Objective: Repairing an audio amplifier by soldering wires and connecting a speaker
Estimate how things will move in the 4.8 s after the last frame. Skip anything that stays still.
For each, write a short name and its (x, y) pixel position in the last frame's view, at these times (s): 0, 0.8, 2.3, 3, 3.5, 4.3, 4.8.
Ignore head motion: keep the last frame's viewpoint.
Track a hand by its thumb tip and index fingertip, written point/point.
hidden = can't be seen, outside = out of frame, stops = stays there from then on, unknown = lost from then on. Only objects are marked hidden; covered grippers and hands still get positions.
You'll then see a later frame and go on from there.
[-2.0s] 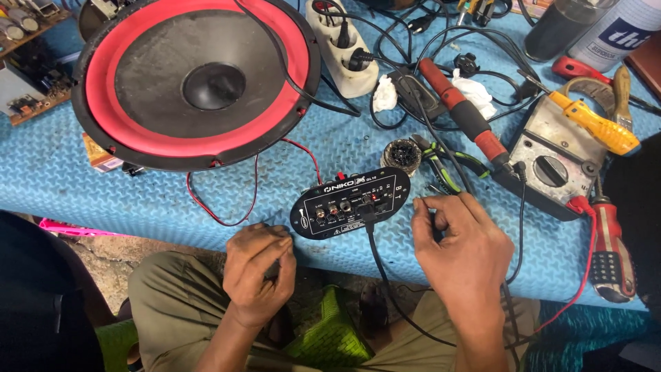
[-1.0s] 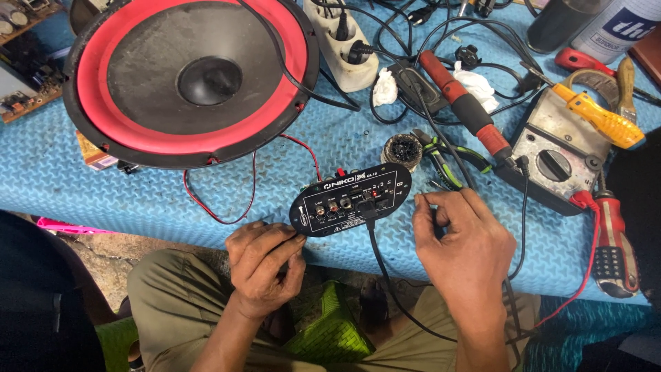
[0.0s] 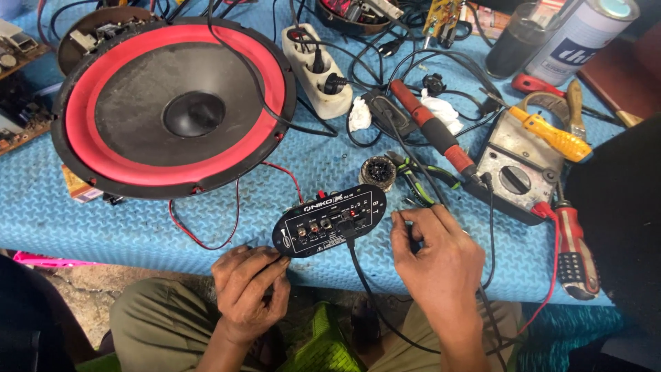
small black rectangular speaker: (390, 117) (390, 117) (448, 97) (413, 212) (397, 244) (362, 272) (335, 316)
left hand: (280, 268)/(287, 263) (280, 267)/(286, 262) (274, 273)/(282, 268) (399, 307)/(380, 253) (378, 295)/(363, 251) (338, 302)/(341, 253) (316, 340)/(326, 284)
right hand: (400, 215)/(400, 227) (452, 146)/(444, 138) (493, 113)/(481, 113) (447, 266)/(440, 241) (435, 291)/(430, 265) (385, 336)/(415, 295) (440, 343)/(436, 326)

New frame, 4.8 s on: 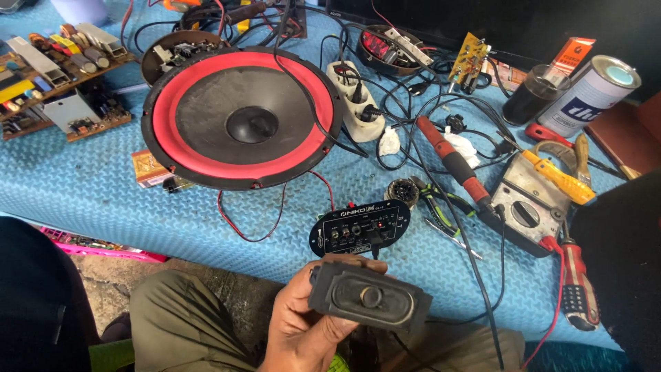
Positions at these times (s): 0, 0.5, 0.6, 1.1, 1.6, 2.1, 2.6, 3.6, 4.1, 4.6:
small black rectangular speaker: (370, 297) (369, 290) (383, 303) (414, 300) (419, 302) (431, 274) (428, 262) stops
short red and black wire: (380, 14) (380, 14) (380, 14) (380, 14) (380, 14) (380, 14) (380, 14) (380, 14) (380, 14) outside
left hand: (355, 312)/(361, 273) (356, 311)/(356, 269) (368, 321)/(368, 286) (413, 331)/(397, 294) (421, 335)/(406, 296) (426, 313)/(425, 288) (426, 302)/(431, 278) (418, 290)/(431, 270) (304, 279)/(306, 262) (292, 266)/(303, 266)
right hand: (441, 366)/(438, 349) (413, 339)/(422, 337) (401, 340)/(428, 333) (415, 340)/(417, 306) (423, 329)/(422, 292) (443, 291)/(454, 261) (441, 276)/(438, 256) (457, 264)/(460, 239) (440, 59)/(444, 64) (378, 23)/(368, 2)

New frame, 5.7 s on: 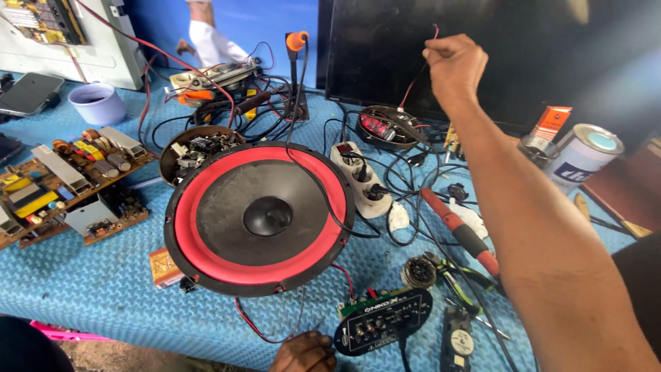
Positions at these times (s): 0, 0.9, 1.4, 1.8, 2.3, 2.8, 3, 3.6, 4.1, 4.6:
short red and black wire: (418, 74) outside outside outside outside outside outside outside outside outside
green and black cutting pliers: (454, 277) (454, 277) (454, 277) (454, 277) (454, 277) (454, 277) (454, 277) (454, 277) (451, 270) (451, 260)
left hand: (334, 357)/(333, 358) outside outside outside outside outside outside outside outside outside
right hand: (425, 48)/(427, 41) (505, 297)/(514, 286) outside outside outside outside outside outside (460, 279)/(459, 274) (459, 279)/(459, 257)

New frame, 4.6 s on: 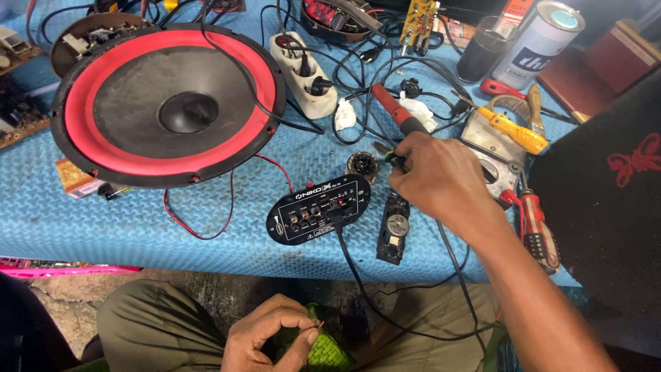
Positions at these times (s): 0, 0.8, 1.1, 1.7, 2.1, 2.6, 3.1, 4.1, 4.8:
short red and black wire: (318, 325) (296, 300) (299, 297) (329, 313) (328, 318) (333, 323) (334, 329) (308, 328) (338, 326)
green and black cutting pliers: (395, 158) (483, 138) (524, 271) (372, 353) (365, 351) (361, 351) (359, 350) (432, 311) (456, 217)
left hand: (318, 326)/(313, 331) (290, 306)/(292, 305) (292, 300)/(297, 306) (322, 313)/(324, 326) (321, 318)/(321, 333) (325, 323)/(327, 336) (328, 330)/(325, 344) (305, 331)/(306, 339) (333, 326)/(335, 331)
right hand: (397, 172)/(401, 152) (501, 155)/(495, 129) (551, 282)/(528, 250) (364, 354)/(352, 337) outside/(357, 328) (346, 358)/(355, 329) (345, 354)/(352, 328) (425, 330)/(429, 289) (450, 236)/(452, 209)

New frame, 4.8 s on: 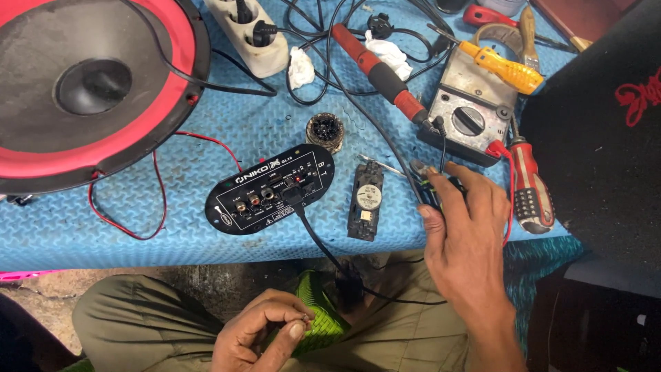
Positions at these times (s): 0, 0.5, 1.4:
short red and black wire: (308, 320) (314, 318) (280, 309)
left hand: (302, 321)/(305, 326) (310, 321)/(312, 324) (278, 310)/(282, 315)
right hand: (427, 207)/(430, 174) (425, 195)/(441, 171) (400, 230)/(414, 219)

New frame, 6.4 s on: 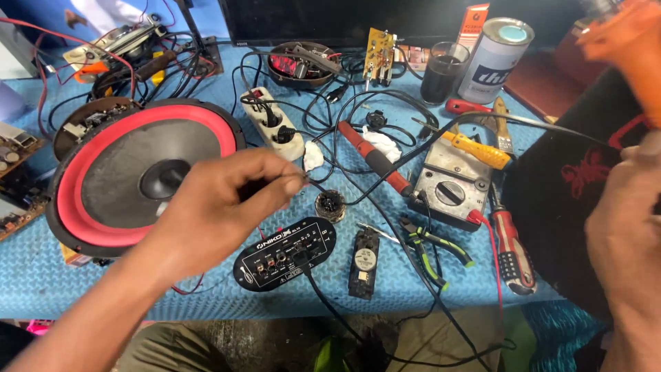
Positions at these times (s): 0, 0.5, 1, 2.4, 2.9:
short red and black wire: (307, 180) (263, 318) (305, 343) outside outside
orange soldering iron: (625, 41) hidden hidden outside (441, 367)
left hand: (297, 187)/(300, 196) (257, 320)/(262, 326) (296, 350)/(307, 329) outside outside

